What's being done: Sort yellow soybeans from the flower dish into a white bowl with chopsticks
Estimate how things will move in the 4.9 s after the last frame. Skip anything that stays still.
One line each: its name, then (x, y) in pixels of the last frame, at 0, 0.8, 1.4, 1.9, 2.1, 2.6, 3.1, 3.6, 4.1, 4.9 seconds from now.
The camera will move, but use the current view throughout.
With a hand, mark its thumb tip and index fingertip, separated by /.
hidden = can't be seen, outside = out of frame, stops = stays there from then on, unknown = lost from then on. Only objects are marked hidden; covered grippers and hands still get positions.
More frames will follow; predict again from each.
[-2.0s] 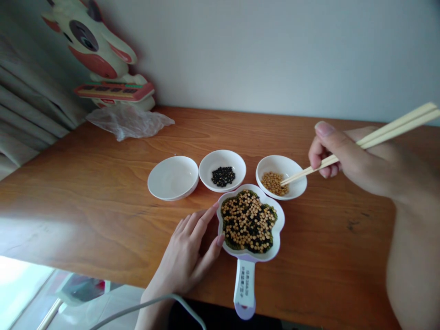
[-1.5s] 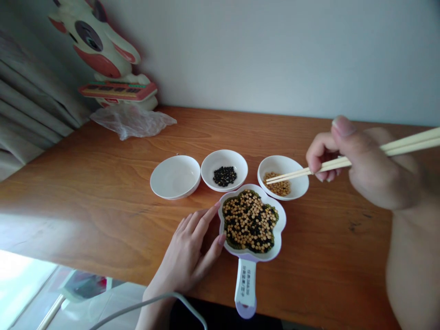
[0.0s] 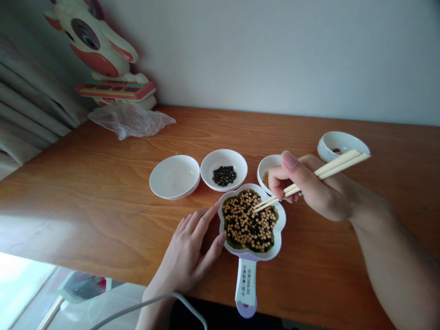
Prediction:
pair of wooden chopsticks: (309, 182) (316, 179) (310, 181) (315, 181) (309, 184) (326, 224) (313, 240) (311, 239) (304, 240) (305, 243)
right hand: (283, 161)/(287, 202) (287, 158)/(292, 201) (282, 160)/(290, 201) (288, 158)/(292, 203) (280, 164)/(286, 202) (372, 201)/(318, 229) (354, 218)/(299, 245) (349, 213)/(297, 246) (335, 215)/(290, 246) (334, 219)/(291, 251)

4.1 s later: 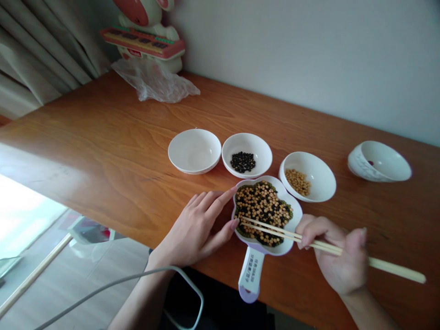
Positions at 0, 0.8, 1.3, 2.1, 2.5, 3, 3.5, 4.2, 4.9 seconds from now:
pair of wooden chopsticks: (326, 247) (328, 251) (325, 252) (321, 240) (318, 247) (316, 245) (314, 245) (313, 242) (321, 245)
right hand: (375, 233)/(306, 249) (373, 236)/(306, 255) (372, 242)/(301, 252) (349, 217)/(309, 245) (351, 233)/(298, 250) (342, 226)/(298, 247) (331, 226)/(296, 248) (341, 222)/(298, 245) (355, 228)/(303, 248)

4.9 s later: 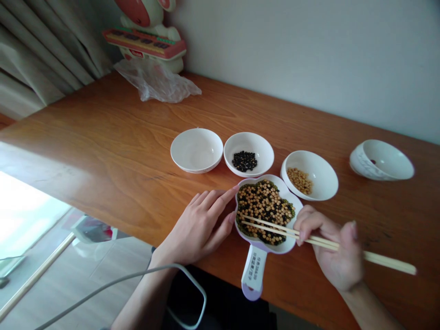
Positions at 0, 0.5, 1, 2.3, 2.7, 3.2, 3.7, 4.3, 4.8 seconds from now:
pair of wooden chopsticks: (323, 243) (319, 241) (320, 241) hidden (328, 261) (317, 253) stops

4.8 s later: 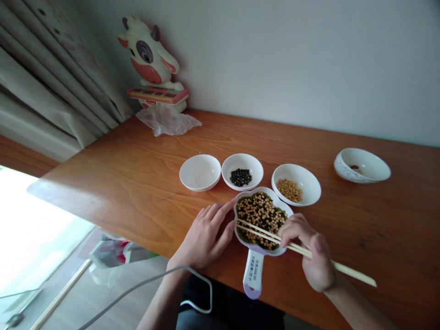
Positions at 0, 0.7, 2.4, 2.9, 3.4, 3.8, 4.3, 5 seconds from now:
pair of wooden chopsticks: (301, 250) (302, 250) (341, 234) (379, 218) (360, 228) (343, 235) (332, 230) (328, 228)
right hand: (319, 239)/(285, 252) (320, 239)/(286, 253) (389, 220)/(330, 234) outside/(390, 224) (428, 222)/(353, 227) (384, 221)/(320, 233) (368, 212)/(314, 229) (354, 209)/(309, 228)

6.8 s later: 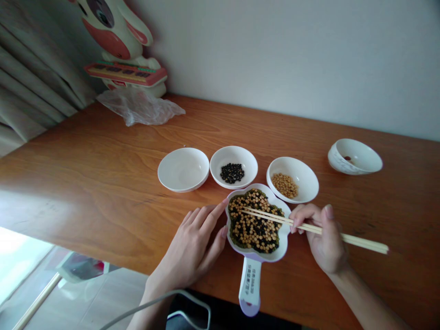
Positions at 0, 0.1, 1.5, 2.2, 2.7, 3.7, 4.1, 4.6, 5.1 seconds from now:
pair of wooden chopsticks: (312, 228) (312, 228) (309, 227) (306, 230) (310, 233) (305, 240) (304, 242) (313, 228) (312, 271)
right hand: (331, 208)/(297, 230) (329, 208)/(298, 229) (317, 208)/(295, 226) (312, 214)/(291, 229) (315, 217)/(294, 232) (316, 229)/(287, 238) (308, 233)/(285, 238) (319, 215)/(299, 225) (316, 261)/(298, 257)

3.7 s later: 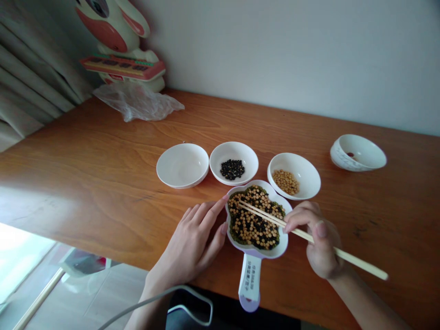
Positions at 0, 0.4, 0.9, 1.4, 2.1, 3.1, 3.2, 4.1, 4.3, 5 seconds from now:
pair of wooden chopsticks: (307, 237) (305, 239) (315, 225) (313, 268) (310, 262) (300, 200) (299, 202) (319, 202) (332, 198) (312, 194)
flower-shaped handled dish of mixed beans: (257, 220) (257, 220) (257, 220) (255, 219) (252, 228) stops
left hand: (225, 226)/(229, 197) (224, 227)/(229, 197) (224, 226)/(229, 196) (231, 231)/(231, 198) (219, 211)/(225, 197) (219, 215)/(227, 209) (219, 215)/(227, 212) (218, 217)/(227, 213) (218, 221)/(226, 215) (222, 219)/(227, 218)
right hand: (318, 226)/(287, 235) (310, 230)/(286, 235) (321, 212)/(300, 222) (317, 258)/(298, 254) (301, 252)/(293, 249) (275, 195)/(290, 210) (279, 191)/(291, 209) (297, 198)/(332, 226) (302, 186)/(344, 224) (299, 180)/(290, 197)

